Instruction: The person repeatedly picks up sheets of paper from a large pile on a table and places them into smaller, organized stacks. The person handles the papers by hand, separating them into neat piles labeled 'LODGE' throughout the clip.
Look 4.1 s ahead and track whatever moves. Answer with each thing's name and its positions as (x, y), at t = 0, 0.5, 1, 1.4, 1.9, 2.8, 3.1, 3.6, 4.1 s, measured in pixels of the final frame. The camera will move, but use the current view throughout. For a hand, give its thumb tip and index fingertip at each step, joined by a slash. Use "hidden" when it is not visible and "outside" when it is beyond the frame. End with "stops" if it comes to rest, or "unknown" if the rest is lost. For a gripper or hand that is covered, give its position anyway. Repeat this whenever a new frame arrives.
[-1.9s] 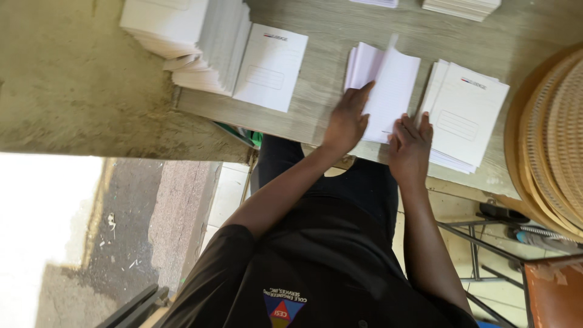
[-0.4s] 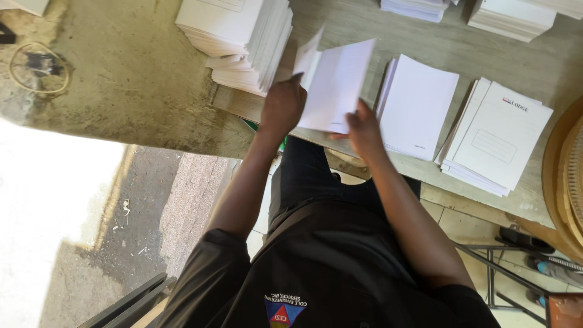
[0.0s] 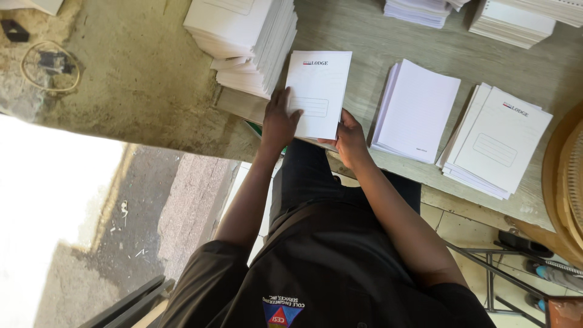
white LODGE booklet cover: (317, 94) (333, 92) (557, 89) (501, 140) stops
batch of white LODGE covers: (230, 20) (230, 20) (230, 20) (230, 20) (230, 20) (206, 15) (190, 10) outside (314, 95)
left hand: (302, 108)/(290, 86) (313, 99)/(310, 86) (336, 109)/(337, 97) (394, 128)/(390, 103) (271, 73)/(274, 71) (256, 77)/(229, 52) (256, 65)/(225, 41) (261, 87)/(252, 63) (319, 111)/(304, 86)
right hand: (332, 118)/(328, 107) (354, 109)/(364, 87) (567, 120)/outside (469, 146)/(483, 131) (437, 143)/(441, 133) (248, 47)/(245, 53) (242, 3)/(247, 19) (282, 1)/outside (350, 121)/(357, 113)

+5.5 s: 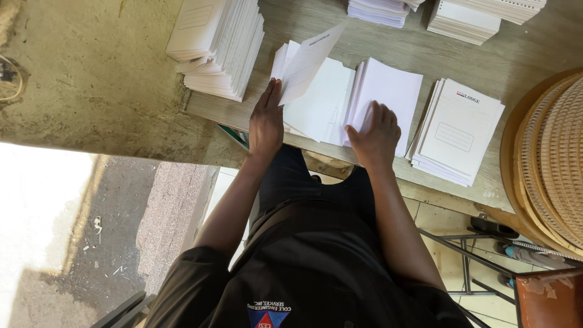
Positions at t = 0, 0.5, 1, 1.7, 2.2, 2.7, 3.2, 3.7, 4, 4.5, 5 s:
white LODGE booklet cover: (310, 66) (303, 77) (316, 92) (387, 122) (462, 131) (462, 131) (462, 131) (462, 131) (462, 131) hidden hidden
white LODGE booklet cover: hidden (320, 100) (320, 100) (320, 100) (320, 100) (320, 100) (321, 79) (298, 89) (318, 101) (473, 112) (460, 134)
folded lavender lined pages: (386, 105) (388, 105) (348, 111) hidden hidden hidden hidden hidden hidden hidden hidden
folded lavender lined pages: hidden hidden (389, 108) (389, 108) (389, 108) (389, 108) (395, 103) (320, 111) hidden hidden hidden
left hand: (283, 106)/(282, 83) (275, 117)/(276, 95) (305, 143)/(293, 118) (341, 145)/(338, 125) (322, 142)/(328, 97) (309, 142)/(313, 109) (298, 118)/(303, 100) (282, 126)/(278, 109) (305, 123)/(306, 115) (375, 166)/(380, 134) (305, 126)/(307, 104)
right hand: (347, 128)/(375, 102) (359, 132)/(371, 128) (335, 137)/(333, 133) (400, 141)/(416, 120) (450, 136)/(463, 126) (352, 136)/(371, 126) (375, 142)/(375, 134) (309, 142)/(314, 131) (300, 155)/(299, 154) (477, 141)/(510, 125) (439, 136)/(447, 126)

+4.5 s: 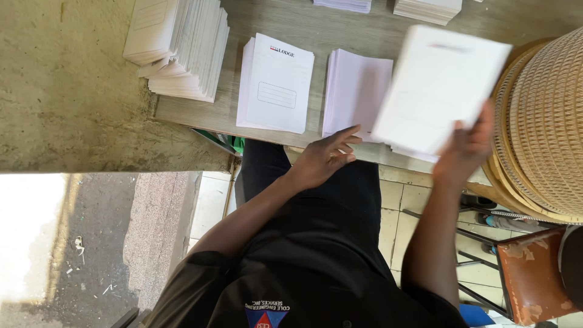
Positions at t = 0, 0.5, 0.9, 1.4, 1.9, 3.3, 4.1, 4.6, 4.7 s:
white LODGE booklet cover: (442, 91) (431, 114) (431, 114) (431, 114) (431, 114) hidden hidden hidden hidden
white LODGE booklet cover: (280, 84) (280, 84) (280, 84) (276, 82) (280, 59) (438, 108) stops
white LODGE booklet cover: hidden hidden hidden hidden hidden (290, 87) (290, 87) (284, 61) (286, 63)
folded lavender lined pages: (360, 95) (360, 95) (360, 95) (365, 93) (304, 91) hidden hidden hidden hidden
left hand: (352, 154)/(355, 121) (280, 121)/(279, 98) (267, 132)/(270, 88) (273, 116)/(273, 102) (260, 112)/(264, 92) (296, 128)/(293, 80) (281, 134)/(279, 96) (258, 105)/(258, 84) (258, 110)/(258, 90)
right hand: (448, 119)/(477, 100) (412, 118)/(418, 107) (328, 124)/(345, 113) (339, 135)/(347, 116) (297, 111)/(295, 112) (424, 117)/(433, 107) (329, 131)/(340, 111) (355, 125)/(353, 122) (347, 117)/(345, 116)

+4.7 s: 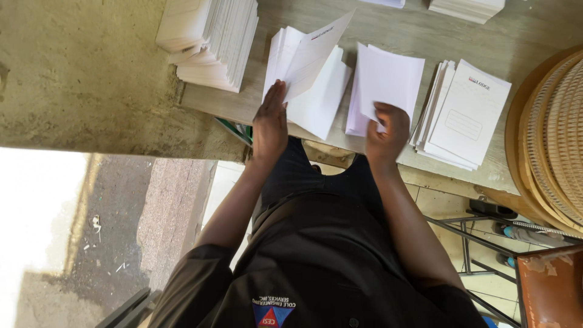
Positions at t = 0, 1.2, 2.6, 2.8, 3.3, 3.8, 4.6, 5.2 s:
white LODGE booklet cover: (317, 56) (505, 92) (471, 114) (471, 114) (471, 114) (471, 114) hidden hidden
white LODGE booklet cover: hidden (307, 78) (307, 78) (308, 74) (311, 54) (307, 90) (471, 115) (476, 111)
folded lavender lined pages: hidden (389, 94) (389, 94) (389, 94) (392, 92) (338, 103) hidden hidden
left hand: (284, 103)/(286, 83) (373, 161)/(382, 128) (295, 124)/(296, 89) (296, 122)/(297, 90) (288, 103)/(294, 78) (291, 105)/(290, 90) (369, 146)/(378, 133) (301, 133)/(309, 92)
right hand: (374, 116)/(373, 114) (519, 127)/(538, 111) (357, 127)/(369, 107) (360, 139)/(370, 113) (372, 126)/(372, 125) (298, 141)/(301, 148) (487, 136)/(506, 116) (349, 125)/(371, 104)

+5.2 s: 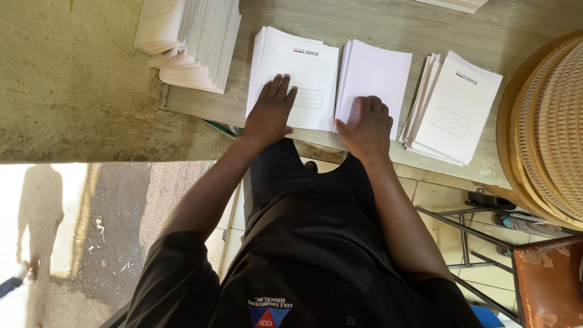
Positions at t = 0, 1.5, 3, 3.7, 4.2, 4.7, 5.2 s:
white LODGE booklet cover: (302, 85) (380, 100) hidden hidden hidden hidden hidden
stack of assembled LODGE booklets: (451, 109) (451, 109) (523, 115) (511, 132) (520, 134) (517, 133) (505, 134)
left hand: (288, 133)/(294, 90) (357, 113)/(342, 93) (471, 142)/(474, 72) (460, 161)/(471, 90) (462, 154)/(477, 85) (461, 156)/(476, 86) (463, 150)/(471, 88)
right hand: (336, 123)/(358, 101) (446, 139)/(447, 114) (503, 139)/(528, 122) (478, 158)/(501, 140) (554, 164)/outside (474, 163)/(509, 93) (473, 154)/(500, 137)

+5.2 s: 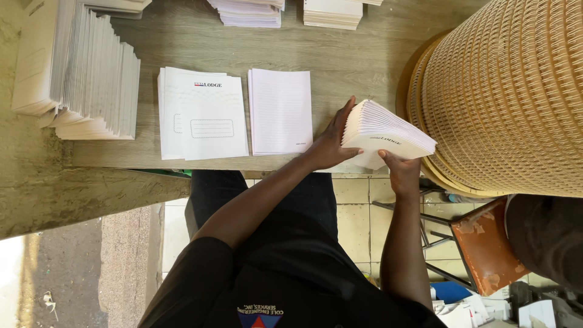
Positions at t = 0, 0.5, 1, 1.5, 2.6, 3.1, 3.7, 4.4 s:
stack of assembled LODGE booklets: (386, 135) (389, 132) (390, 131) (391, 129) (392, 128) (395, 135) (372, 139) outside
left hand: (364, 154)/(355, 99) (369, 170)/(360, 98) (367, 130)/(379, 86) (357, 110)/(366, 92) (352, 152)/(359, 88) (371, 139)/(364, 113) (357, 142)/(349, 121) (229, 180)/(235, 168)
right hand: (378, 154)/(397, 135) (380, 158)/(399, 136) (381, 159)/(396, 140) (382, 155)/(399, 135) (385, 153)/(404, 132) (380, 147)/(391, 131) (375, 166)/(377, 157) outside

